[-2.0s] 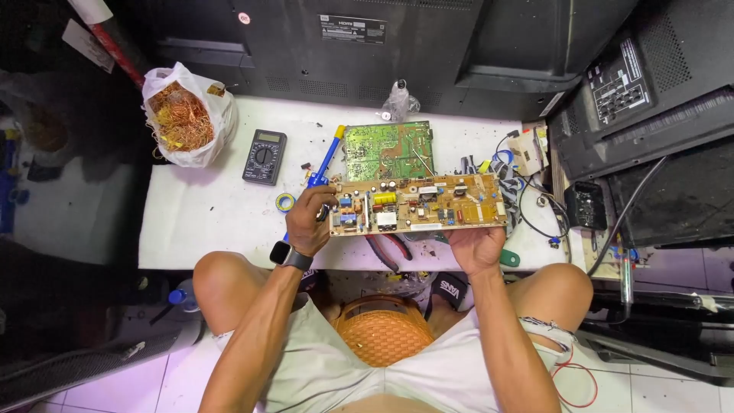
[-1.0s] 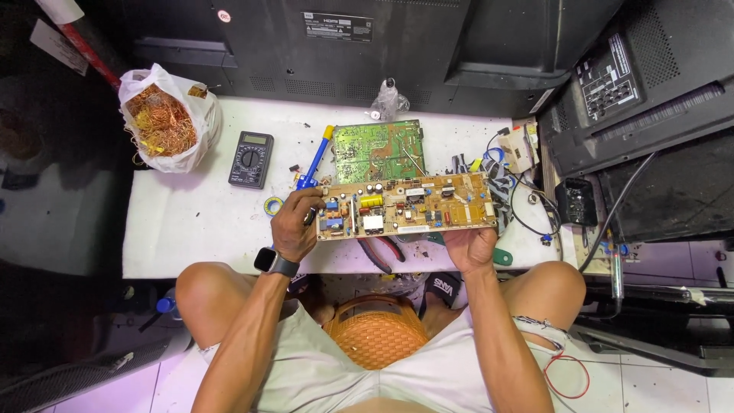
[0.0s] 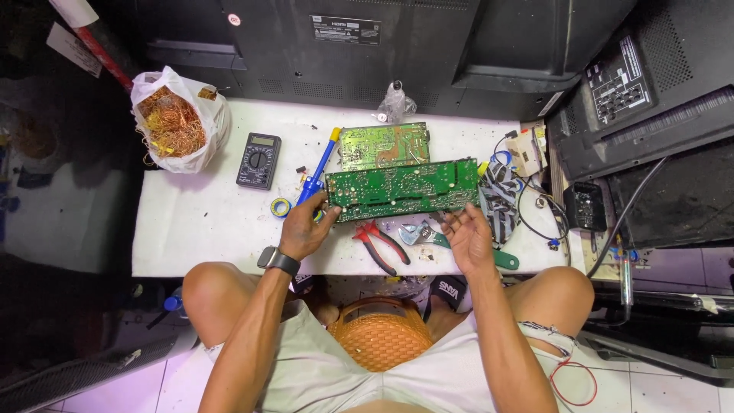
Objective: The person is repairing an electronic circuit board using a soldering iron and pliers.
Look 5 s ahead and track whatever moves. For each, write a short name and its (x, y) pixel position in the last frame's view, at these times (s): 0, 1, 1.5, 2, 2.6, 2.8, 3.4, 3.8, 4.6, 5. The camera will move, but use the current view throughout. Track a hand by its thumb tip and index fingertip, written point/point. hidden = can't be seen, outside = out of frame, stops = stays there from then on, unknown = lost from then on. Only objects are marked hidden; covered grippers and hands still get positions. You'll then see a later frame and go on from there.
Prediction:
long green and tan circuit board: (403, 190) (391, 196) stops
small spool of solder wire: hidden hidden hidden (348, 233) (363, 246) (371, 252) (377, 262) stops
left hand: (337, 209)/(328, 202) (333, 213)/(320, 203) (306, 220)/(293, 203) (377, 236)/(377, 219) (392, 251)/(390, 238) (395, 253)/(400, 242) (409, 278)/(414, 279) (404, 273)/(401, 271) (400, 269)/(397, 268) (399, 269)/(395, 267)
right hand: (469, 205)/(468, 215) (450, 228)/(472, 206) (439, 227)/(448, 204) (408, 242)/(407, 222) (394, 262)/(390, 232) (406, 267)/(405, 225) (543, 293)/(530, 265) (624, 300)/(649, 303) (636, 296)/(665, 288) (627, 293)/(674, 288)

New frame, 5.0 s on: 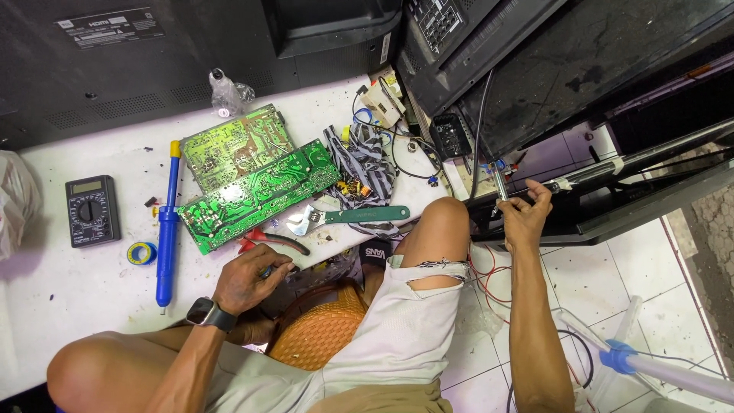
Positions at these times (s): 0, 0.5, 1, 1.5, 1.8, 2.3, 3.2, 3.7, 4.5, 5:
green and yellow soldering iron: (502, 190) (500, 186) (500, 183) (536, 244) (552, 221) (562, 160) (611, 270) (603, 287) (579, 263) (579, 253)
small spool of solder wire: (267, 271) (266, 270) (260, 272) (255, 274) (252, 276) (247, 279) (554, 275) (559, 276) (558, 260) (537, 255)
left hand: (291, 265)/(287, 265) (288, 264)/(285, 263) (282, 263)/(280, 263) (283, 267)/(283, 262) (283, 267)/(285, 262) (274, 272)/(274, 268) (581, 286)/(588, 266) (585, 287)/(589, 289) (577, 261)/(580, 263) (561, 261)/(557, 254)
right hand: (499, 201)/(529, 182) (490, 192)/(510, 174) (493, 195)/(504, 187) (529, 277)/(537, 271) (551, 281)/(552, 258) (533, 206)/(561, 190) (607, 291)/(606, 282) (602, 300)/(603, 293) (576, 275)/(579, 276) (565, 260)/(574, 262)

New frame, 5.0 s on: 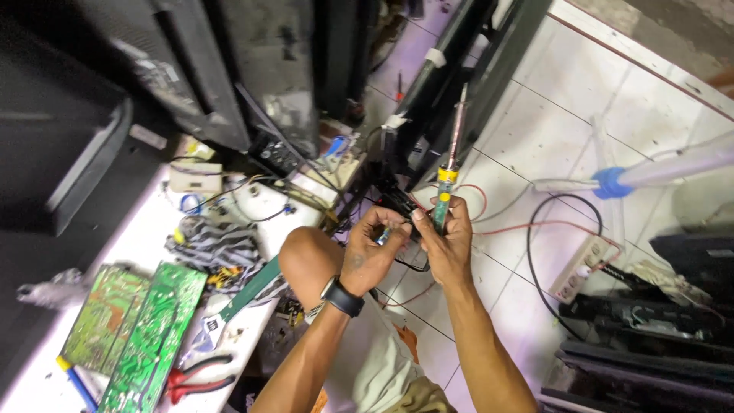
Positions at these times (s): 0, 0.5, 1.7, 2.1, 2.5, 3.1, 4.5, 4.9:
green and yellow soldering iron: (446, 180) (272, 224) (133, 354) (144, 318) (131, 365) (118, 357) (140, 363) (148, 322)
small spool of solder wire: (383, 236) (247, 336) outside outside outside outside outside outside
left hand: (406, 226)/(401, 220) (263, 321)/(265, 312) outside outside outside outside (176, 412)/(175, 412) (153, 410)/(130, 402)
right hand: (418, 214)/(433, 203) (268, 265)/(286, 243) (185, 377)/(147, 371) (177, 351)/(171, 326) (166, 388)/(158, 375) (140, 363)/(133, 343) (173, 390)/(153, 392) (180, 346)/(157, 355)

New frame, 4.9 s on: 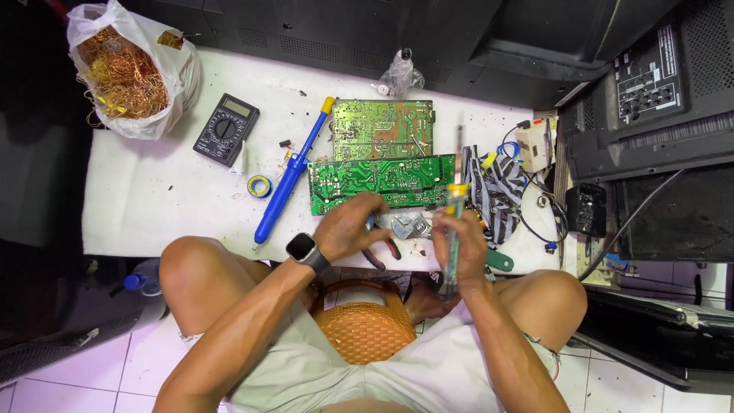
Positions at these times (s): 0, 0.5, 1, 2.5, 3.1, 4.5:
long green and tan circuit board: (384, 184) (387, 182) (408, 162) (369, 141) (414, 171) (396, 184)
green and yellow soldering iron: (456, 195) (479, 193) (542, 202) (527, 205) (550, 213) (422, 215)
small spool of solder wire: (373, 221) hidden hidden hidden hidden (328, 171)
left hand: (390, 236)/(386, 213) (377, 220)/(359, 163) (378, 211)/(354, 163) (317, 173)/(371, 165) (374, 219)/(356, 155) (334, 169)/(337, 162)
right hand: (435, 225)/(434, 216) (458, 223)/(456, 213) (502, 224)/(511, 218) (489, 225)/(501, 220) (500, 233)/(521, 227) (420, 242)/(426, 216)

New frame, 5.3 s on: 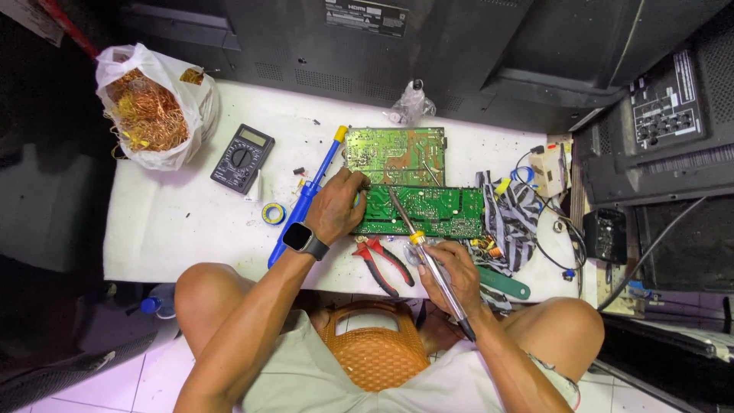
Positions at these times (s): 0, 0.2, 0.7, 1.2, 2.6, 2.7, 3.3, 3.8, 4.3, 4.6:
right hand: (422, 266)/(425, 244) (418, 265)/(421, 245) (415, 265)/(415, 248) (410, 266)/(408, 249) (406, 268)/(405, 248) (409, 266)/(407, 248) (416, 264)/(420, 244) (415, 265)/(417, 245) (421, 260)/(424, 242) (423, 260)/(426, 240)

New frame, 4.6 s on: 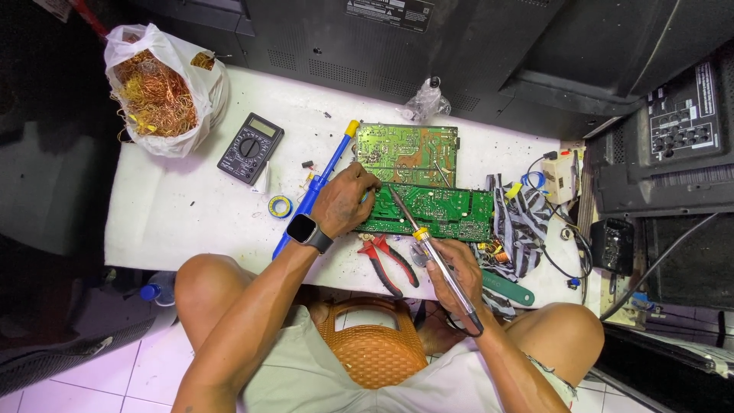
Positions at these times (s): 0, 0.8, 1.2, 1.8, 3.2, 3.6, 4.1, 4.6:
green and yellow soldering iron: (423, 237) (422, 238) (420, 240) (471, 222) (467, 233) stops
right hand: (431, 262)/(434, 242) (428, 264)/(431, 243) (424, 265)/(427, 244) (503, 244)/(483, 228) (524, 255)/(481, 237) stops

